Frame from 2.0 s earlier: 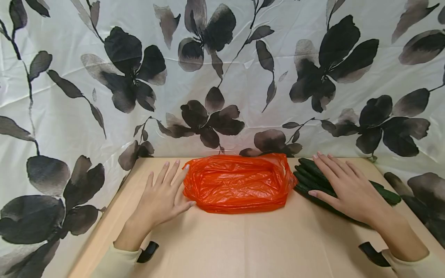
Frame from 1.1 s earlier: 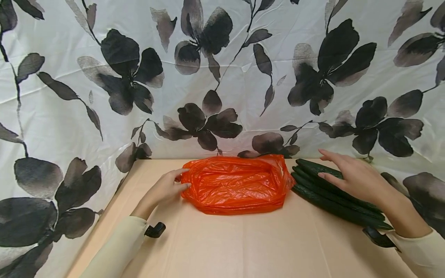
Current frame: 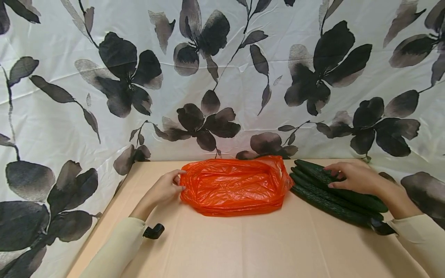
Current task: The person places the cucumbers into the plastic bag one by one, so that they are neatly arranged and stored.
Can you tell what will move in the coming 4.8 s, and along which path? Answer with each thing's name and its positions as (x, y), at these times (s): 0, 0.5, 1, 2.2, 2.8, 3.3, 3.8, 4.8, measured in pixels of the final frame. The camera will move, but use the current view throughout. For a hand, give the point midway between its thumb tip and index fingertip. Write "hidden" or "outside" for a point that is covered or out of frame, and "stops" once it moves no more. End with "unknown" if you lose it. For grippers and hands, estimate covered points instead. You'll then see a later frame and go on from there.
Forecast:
dark green cucumber: (334, 185) (334, 185) (334, 185) (332, 180) (333, 175) (325, 168) (311, 163) (276, 156)
right hand: (326, 178) (326, 183) (325, 181) (329, 183) (330, 176) (321, 168) (309, 164) (277, 159)

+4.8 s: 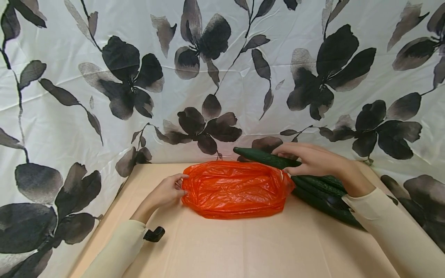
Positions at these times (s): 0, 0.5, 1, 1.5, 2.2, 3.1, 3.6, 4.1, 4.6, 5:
dark green cucumber: (277, 161) (256, 164) (241, 170) (236, 179) (235, 195) (236, 204) stops
right hand: (279, 164) (258, 166) (241, 172) (235, 181) (233, 196) (233, 207) (241, 205) (250, 204) (262, 197) (275, 187)

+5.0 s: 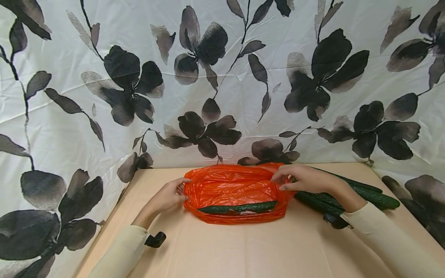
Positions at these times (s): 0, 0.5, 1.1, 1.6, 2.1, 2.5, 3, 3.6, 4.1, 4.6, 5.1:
dark green cucumber: (347, 189) (347, 189) (347, 189) (347, 189) (347, 189) (347, 189) (347, 189) (346, 189) (343, 187) (337, 182) (331, 176)
right hand: (275, 188) (293, 177) (311, 172) (325, 176) (333, 179) (333, 183) (336, 185) (337, 185) (335, 184) (330, 180) (324, 174)

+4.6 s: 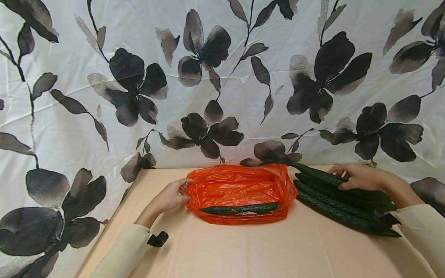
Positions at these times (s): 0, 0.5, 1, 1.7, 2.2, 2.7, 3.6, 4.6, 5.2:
dark green cucumber: (339, 183) (332, 178) (321, 173) (301, 168) (288, 166) (277, 168) (256, 175) (236, 181) (238, 193)
right hand: (332, 181) (326, 176) (316, 173) (297, 167) (285, 167) (275, 169) (255, 176) (235, 183) (237, 194)

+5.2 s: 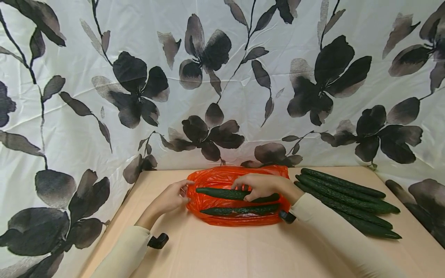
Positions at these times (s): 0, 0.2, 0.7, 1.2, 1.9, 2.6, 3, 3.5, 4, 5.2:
dark green cucumber: (238, 195) (239, 198) (239, 203) stops
right hand: (237, 197) (237, 198) (236, 203) (236, 206) (245, 200) (268, 189) (280, 180) (298, 177) (312, 177) (323, 177)

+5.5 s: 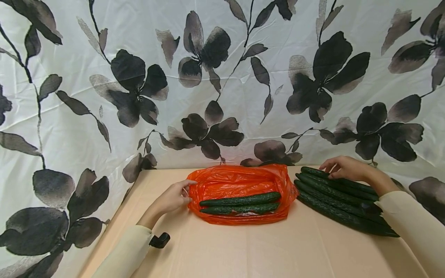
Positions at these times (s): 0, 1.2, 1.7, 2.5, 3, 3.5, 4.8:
dark green cucumber: (343, 181) (343, 181) (343, 181) (343, 180) (343, 178) (343, 177) (330, 178)
right hand: (324, 174) (328, 171) (332, 175) (334, 178) (334, 178) (334, 176) (323, 176)

